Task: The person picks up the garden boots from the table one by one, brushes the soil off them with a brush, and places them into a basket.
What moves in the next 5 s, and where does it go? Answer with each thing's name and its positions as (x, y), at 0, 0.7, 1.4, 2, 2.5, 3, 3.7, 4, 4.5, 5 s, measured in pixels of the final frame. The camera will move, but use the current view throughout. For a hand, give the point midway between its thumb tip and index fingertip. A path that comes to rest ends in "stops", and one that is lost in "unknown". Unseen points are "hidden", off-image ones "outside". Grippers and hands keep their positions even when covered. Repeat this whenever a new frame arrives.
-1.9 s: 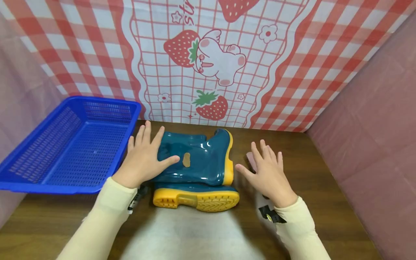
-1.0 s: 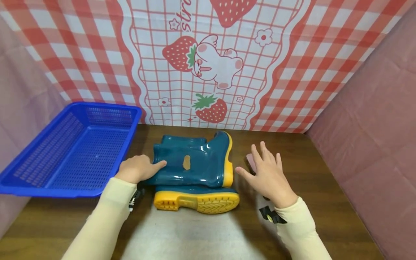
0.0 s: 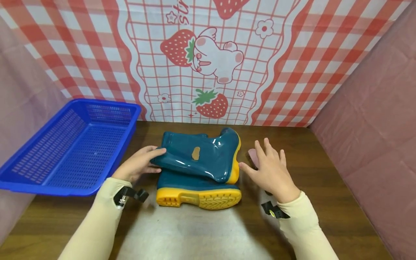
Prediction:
teal rubber boot with yellow sole: (199, 156) (212, 151) (214, 150) (213, 143) (213, 130) (207, 138) (204, 135) (200, 136) stops
left hand: (169, 149) (199, 143) (212, 145) (210, 140) (208, 118) (201, 121) (199, 128) (197, 132) stops

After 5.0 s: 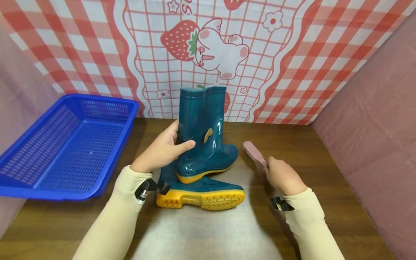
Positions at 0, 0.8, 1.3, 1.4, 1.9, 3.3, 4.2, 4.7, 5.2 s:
pink shoe brush: (257, 155) (255, 122) (246, 132) (245, 131) (236, 135) (234, 133) (228, 132) (224, 136) (221, 141)
right hand: (270, 168) (267, 139) (260, 148) (259, 148) (252, 150) (248, 149) (243, 148) (242, 147) (240, 150)

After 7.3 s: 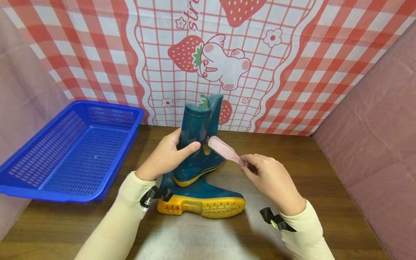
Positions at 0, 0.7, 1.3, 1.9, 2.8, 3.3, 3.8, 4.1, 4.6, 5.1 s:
pink shoe brush: (228, 152) (226, 155) (225, 158) (222, 163) (226, 160) (224, 155) (227, 157) (224, 157) (230, 159) (226, 159)

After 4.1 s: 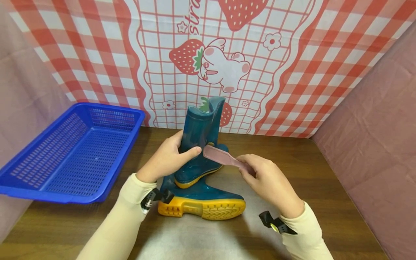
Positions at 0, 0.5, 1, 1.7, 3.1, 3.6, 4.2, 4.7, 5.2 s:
pink shoe brush: (224, 158) (230, 160) (226, 160) (223, 163) (232, 156) (224, 154) (232, 153) (235, 151) (238, 148)
right hand: (241, 165) (246, 167) (242, 167) (241, 169) (251, 168) (241, 168) (247, 166) (251, 165) (253, 162)

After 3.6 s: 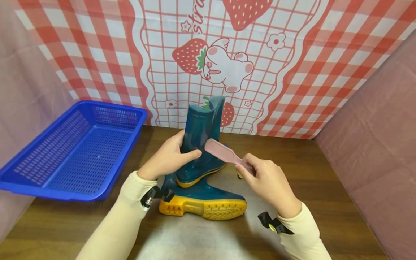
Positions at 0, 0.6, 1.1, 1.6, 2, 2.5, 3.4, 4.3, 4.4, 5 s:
teal rubber boot with yellow sole: (202, 143) (203, 144) (202, 143) (202, 136) (221, 144) (209, 146) (217, 145) (224, 148) (225, 148) (218, 152)
pink shoe brush: (226, 155) (234, 153) (237, 152) (241, 148) (244, 152) (240, 155) (253, 146) (244, 144) (243, 144) (236, 150)
left hand: (204, 141) (205, 143) (202, 142) (205, 132) (225, 150) (213, 137) (226, 140) (220, 144) (221, 145) (217, 143)
right hand: (243, 168) (250, 167) (253, 166) (255, 163) (257, 166) (255, 168) (267, 160) (261, 157) (260, 159) (251, 161)

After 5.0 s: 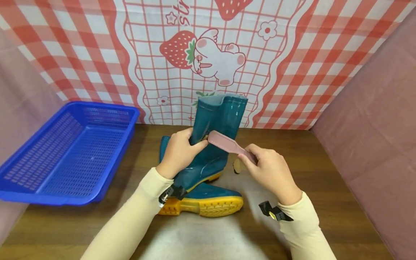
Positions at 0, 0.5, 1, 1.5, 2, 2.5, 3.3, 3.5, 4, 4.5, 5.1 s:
pink shoe brush: (229, 146) (227, 145) (223, 144) (224, 147) (226, 143) (228, 144) (229, 143) (228, 142) (228, 148) (221, 149) (227, 146)
left hand: (210, 140) (206, 139) (207, 140) (202, 140) stops
right hand: (246, 157) (242, 156) (238, 156) (238, 158) (240, 154) (242, 155) (243, 154) (242, 153) (241, 157) (237, 161) (240, 155)

